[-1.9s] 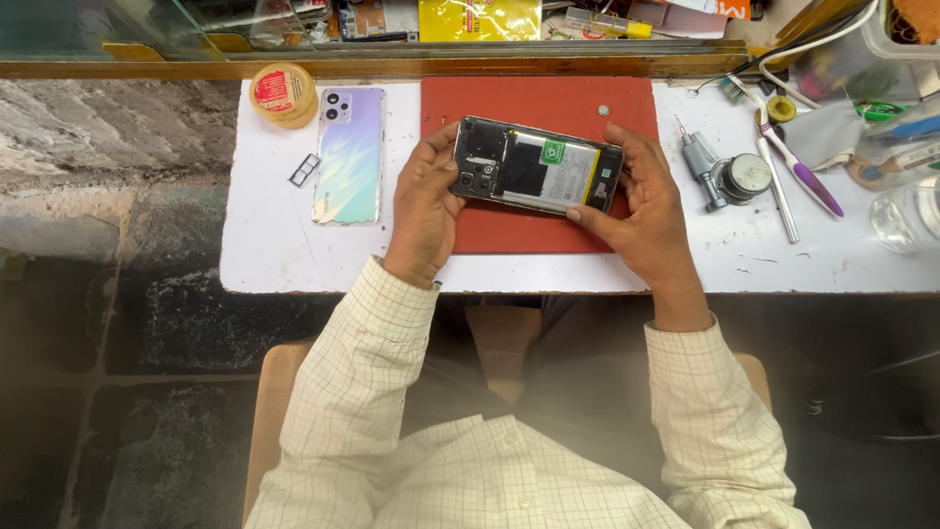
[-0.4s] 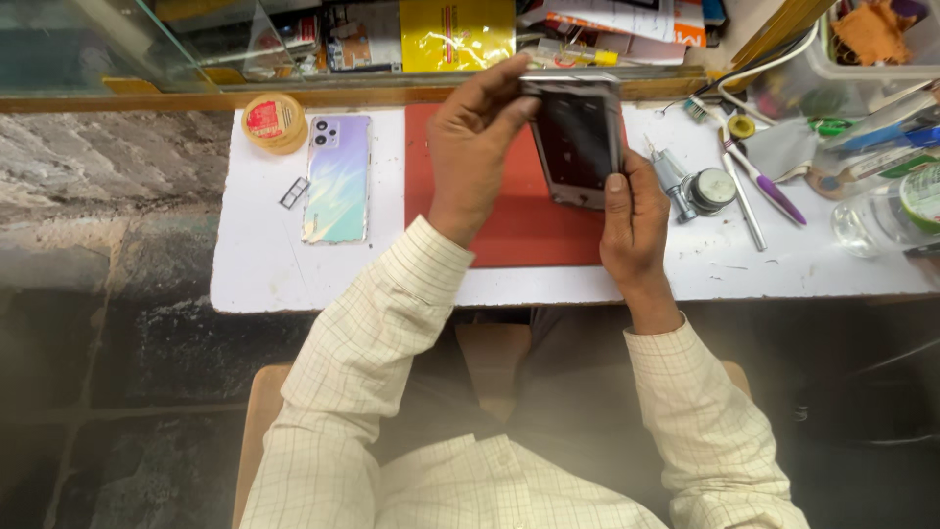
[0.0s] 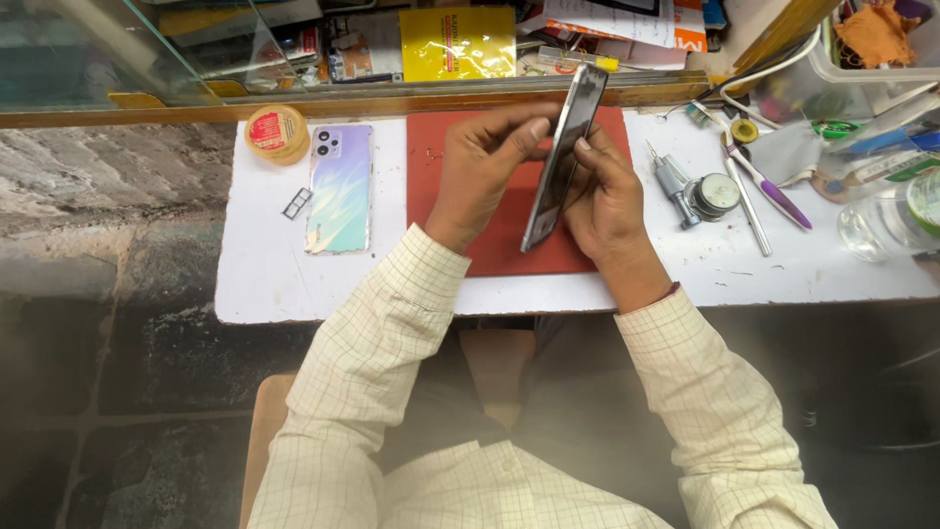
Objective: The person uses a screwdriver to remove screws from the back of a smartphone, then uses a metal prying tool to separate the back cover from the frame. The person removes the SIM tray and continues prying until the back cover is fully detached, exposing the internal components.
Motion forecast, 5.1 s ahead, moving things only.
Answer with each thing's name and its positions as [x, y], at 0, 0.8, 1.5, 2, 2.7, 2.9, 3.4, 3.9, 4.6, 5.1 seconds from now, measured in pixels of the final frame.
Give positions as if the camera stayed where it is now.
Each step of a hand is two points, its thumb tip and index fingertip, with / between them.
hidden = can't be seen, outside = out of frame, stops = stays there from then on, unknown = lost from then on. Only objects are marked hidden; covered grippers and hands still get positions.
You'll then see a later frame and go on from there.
smartphone body with exposed battery: [562, 157] [505, 173] [505, 173] [506, 174] [499, 174] [499, 174] [488, 163] [480, 151] [476, 150] [484, 158]
black phone midframe: [558, 157] [500, 174] [501, 174] [501, 175] [495, 176] [496, 176] [485, 164] [477, 153] [473, 152] [481, 160]
small flat metal prying tool: hidden hidden hidden hidden hidden [581, 114] [478, 133] [473, 133] [475, 143] [489, 161]
small round silver disc: [575, 133] [575, 133] [575, 133] [577, 132] [604, 128] [612, 128] [628, 126] stops
left hand: [542, 125]/[555, 102] [446, 108]/[485, 80] [446, 109]/[487, 81] [444, 108]/[487, 80] [429, 109]/[481, 84] [429, 108]/[476, 89] [432, 117]/[474, 96] stops
right hand: [584, 141]/[569, 111] [688, 153]/[697, 136] [677, 157]/[683, 154] [595, 136]/[593, 127] [645, 90]/[637, 82] [567, 128]/[577, 87] [488, 143]/[489, 124] [484, 142]/[481, 125] [486, 156]/[481, 140] [499, 167]/[492, 153]

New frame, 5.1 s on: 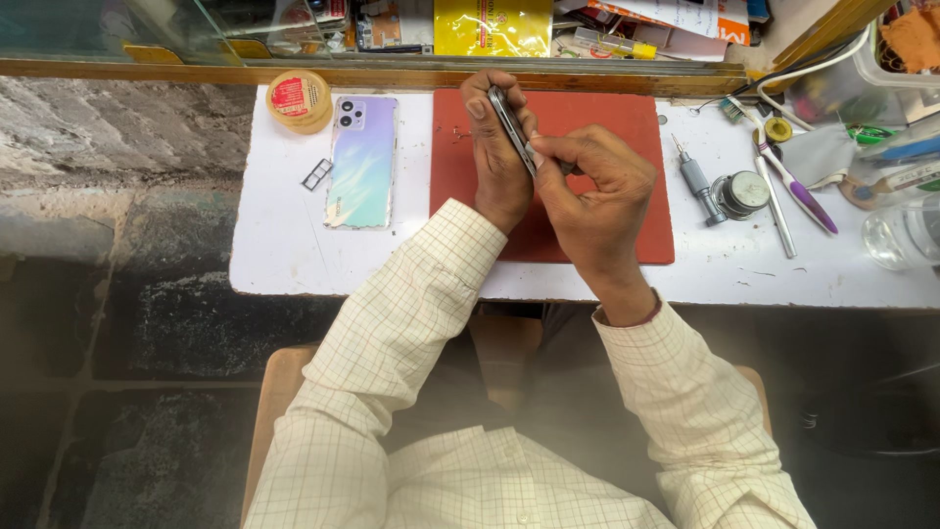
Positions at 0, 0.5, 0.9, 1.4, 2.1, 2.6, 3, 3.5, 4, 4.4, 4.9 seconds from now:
smartphone body with exposed battery: [520, 144] [527, 153] [530, 157] [532, 166] [535, 166] [532, 162] [531, 165] [536, 168] [596, 197] [582, 227] [601, 226]
black phone midframe: [517, 145] [524, 154] [527, 158] [529, 167] [532, 168] [529, 164] [528, 166] [529, 172] [593, 198] [577, 226] [598, 226]
small flat metal prying tool: [532, 145] [545, 169] [555, 183] [571, 213] [585, 228] [584, 239] [602, 226] [600, 213] [637, 213] [607, 232] [623, 233]
left hand: [473, 100]/[511, 84] [472, 100]/[510, 84] [471, 98]/[508, 83] [469, 96]/[505, 86] [470, 95]/[507, 86] [468, 96]/[507, 85] [464, 94]/[505, 86] [458, 93]/[505, 89] [542, 123]/[560, 124] [526, 157]/[554, 171] [573, 169]/[575, 181]
right hand: [541, 153]/[537, 137] [557, 170]/[553, 158] [566, 186]/[560, 172] [580, 218]/[576, 203] [597, 232]/[592, 221] [600, 251]/[589, 239] [608, 234]/[611, 211] [593, 253]/[598, 224] [614, 227]/[632, 214] [581, 253]/[599, 236] [598, 256]/[613, 241]

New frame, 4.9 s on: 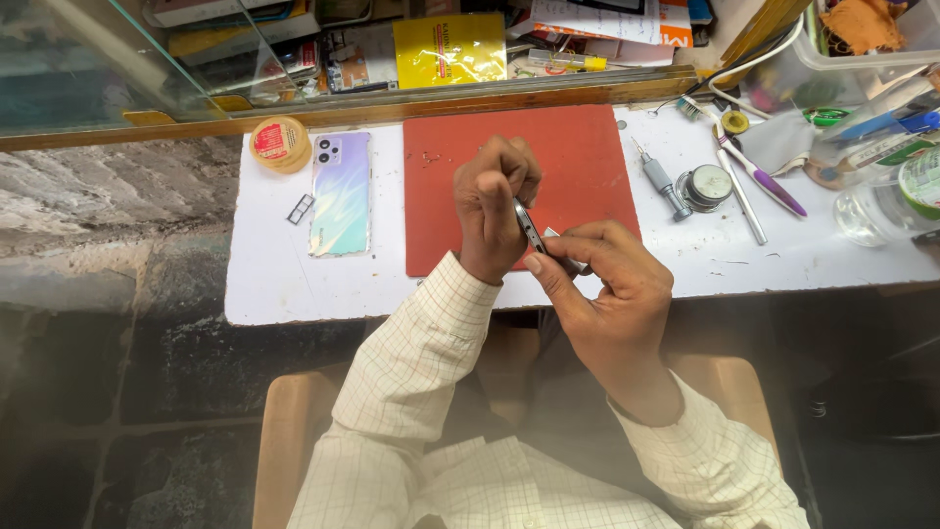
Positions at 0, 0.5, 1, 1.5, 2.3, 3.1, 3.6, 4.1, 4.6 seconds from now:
smartphone body with exposed battery: [530, 229] [523, 243] [544, 255] [547, 252] [555, 245] [541, 208] [551, 218] [548, 213] [541, 212]
black phone midframe: [527, 229] [521, 244] [543, 256] [547, 253] [554, 247] [538, 208] [549, 220] [546, 215] [538, 212]
small flat metal prying tool: [551, 234] [543, 250] [563, 255] [559, 254] [566, 239] [564, 189] [563, 196] [556, 202] [547, 198]
left hand: [487, 181]/[509, 190] [489, 238]/[521, 227] [531, 260]/[546, 239] [533, 263]/[548, 242] [544, 223]/[555, 223] [489, 129]/[520, 161] [514, 165]/[538, 178] [510, 146]/[536, 176] [495, 134]/[521, 168]
right hand: [531, 257]/[543, 242] [554, 261]/[558, 238] [576, 260]/[572, 245] [572, 254]/[568, 239] [572, 257]/[564, 240] [568, 207]/[575, 174] [570, 201]/[569, 179] [567, 209]/[567, 186] [553, 209]/[555, 181]

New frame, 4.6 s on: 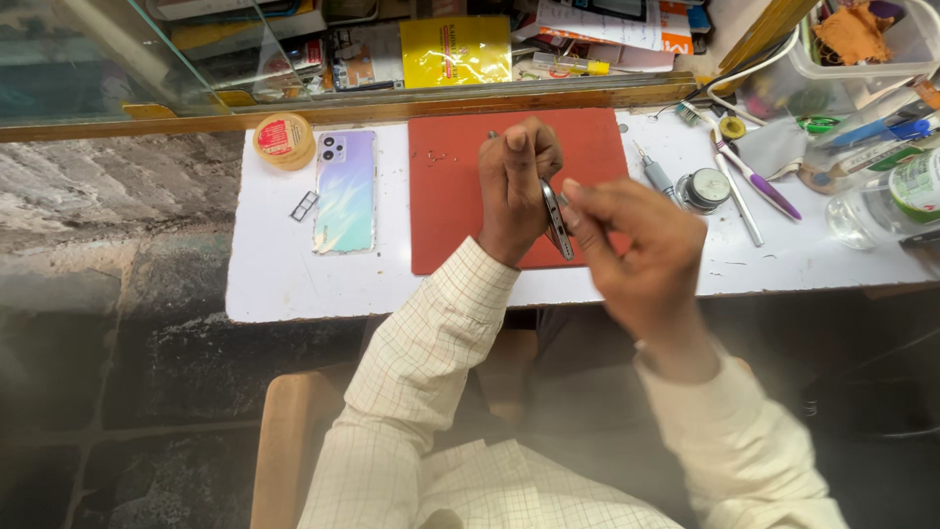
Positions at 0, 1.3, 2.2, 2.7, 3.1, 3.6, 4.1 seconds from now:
smartphone body with exposed battery: [554, 213] [534, 189] [540, 181] [526, 181] [529, 194] [529, 191] [530, 187]
black phone midframe: [551, 213] [531, 189] [537, 182] [523, 181] [528, 194] stops
small flat metal prying tool: [562, 198] [544, 184] [558, 190] [542, 184] [539, 179] stops
left hand: [512, 134]/[534, 170] [476, 128]/[517, 148] [496, 155]/[527, 145] [452, 95]/[492, 133] [468, 122]/[508, 147] [477, 130]/[510, 151] [474, 132]/[511, 152]
right hand: [568, 210]/[571, 182] [553, 188]/[547, 165] [572, 200]/[560, 180] [551, 193]/[552, 169] [544, 187]/[544, 162] [544, 180]/[547, 159] [546, 185]/[546, 170]

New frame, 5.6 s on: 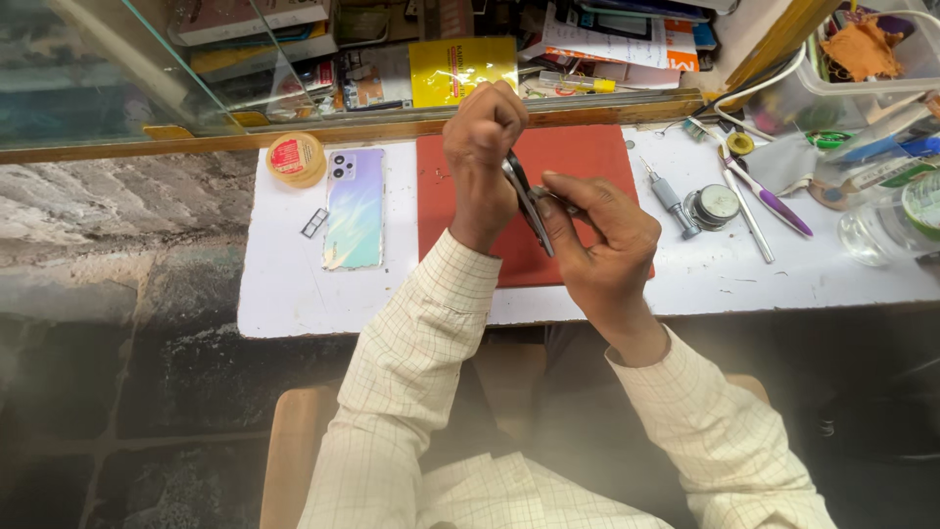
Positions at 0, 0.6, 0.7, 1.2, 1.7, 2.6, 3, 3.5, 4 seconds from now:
smartphone body with exposed battery: [527, 198] [509, 165] [507, 164] [503, 164] [504, 165] stops
black phone midframe: [524, 200] [505, 168] [502, 167] [499, 166] [500, 168] stops
small flat metal prying tool: [538, 193] [549, 189] [542, 187] [524, 173] [531, 186] [547, 206] [548, 207] [555, 214] [560, 225]
left hand: [492, 127]/[503, 143] [488, 86]/[455, 101] stops
right hand: [543, 202]/[548, 174] [554, 202]/[559, 182] [548, 199]/[553, 178] [532, 179]/[532, 162] [544, 192]/[538, 182] [555, 213]/[553, 198] [557, 211]/[556, 196] [564, 216]/[562, 203] [568, 230]/[565, 218]

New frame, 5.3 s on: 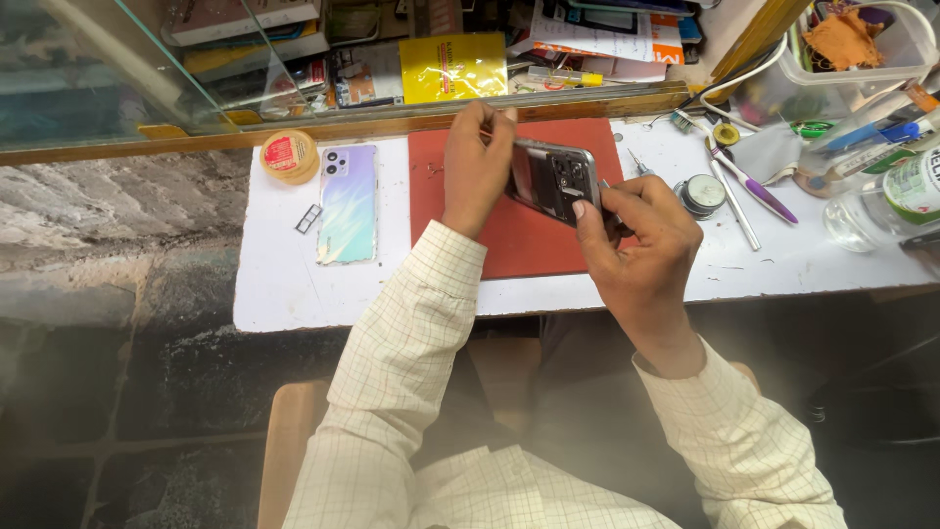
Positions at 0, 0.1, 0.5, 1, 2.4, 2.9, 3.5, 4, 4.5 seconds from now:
smartphone body with exposed battery: [551, 176] [551, 179] [565, 169] [534, 156] [554, 151] [569, 157] [595, 159] [584, 162] [576, 177]
black phone midframe: [546, 181] [547, 183] [555, 171] [528, 157] [537, 147] [503, 133] [498, 146] [491, 153] [487, 159]
small flat metal prying tool: [604, 185] [603, 184] [596, 168] [588, 149] hidden hidden hidden hidden hidden
left hand: [509, 112]/[497, 135] [522, 108]/[503, 129] [586, 219]/[568, 106] [566, 184]/[517, 87] [522, 154]/[528, 76] [483, 127]/[473, 65] [475, 126]/[487, 94] [468, 131]/[483, 106] [465, 134]/[476, 113]
right hand: [582, 205]/[593, 195] [582, 203]/[591, 192] [577, 180]/[590, 169] [573, 189]/[572, 149] [523, 223]/[555, 150] [549, 217]/[552, 163] [621, 171]/[579, 142] [605, 183]/[574, 155] [598, 194]/[567, 157]

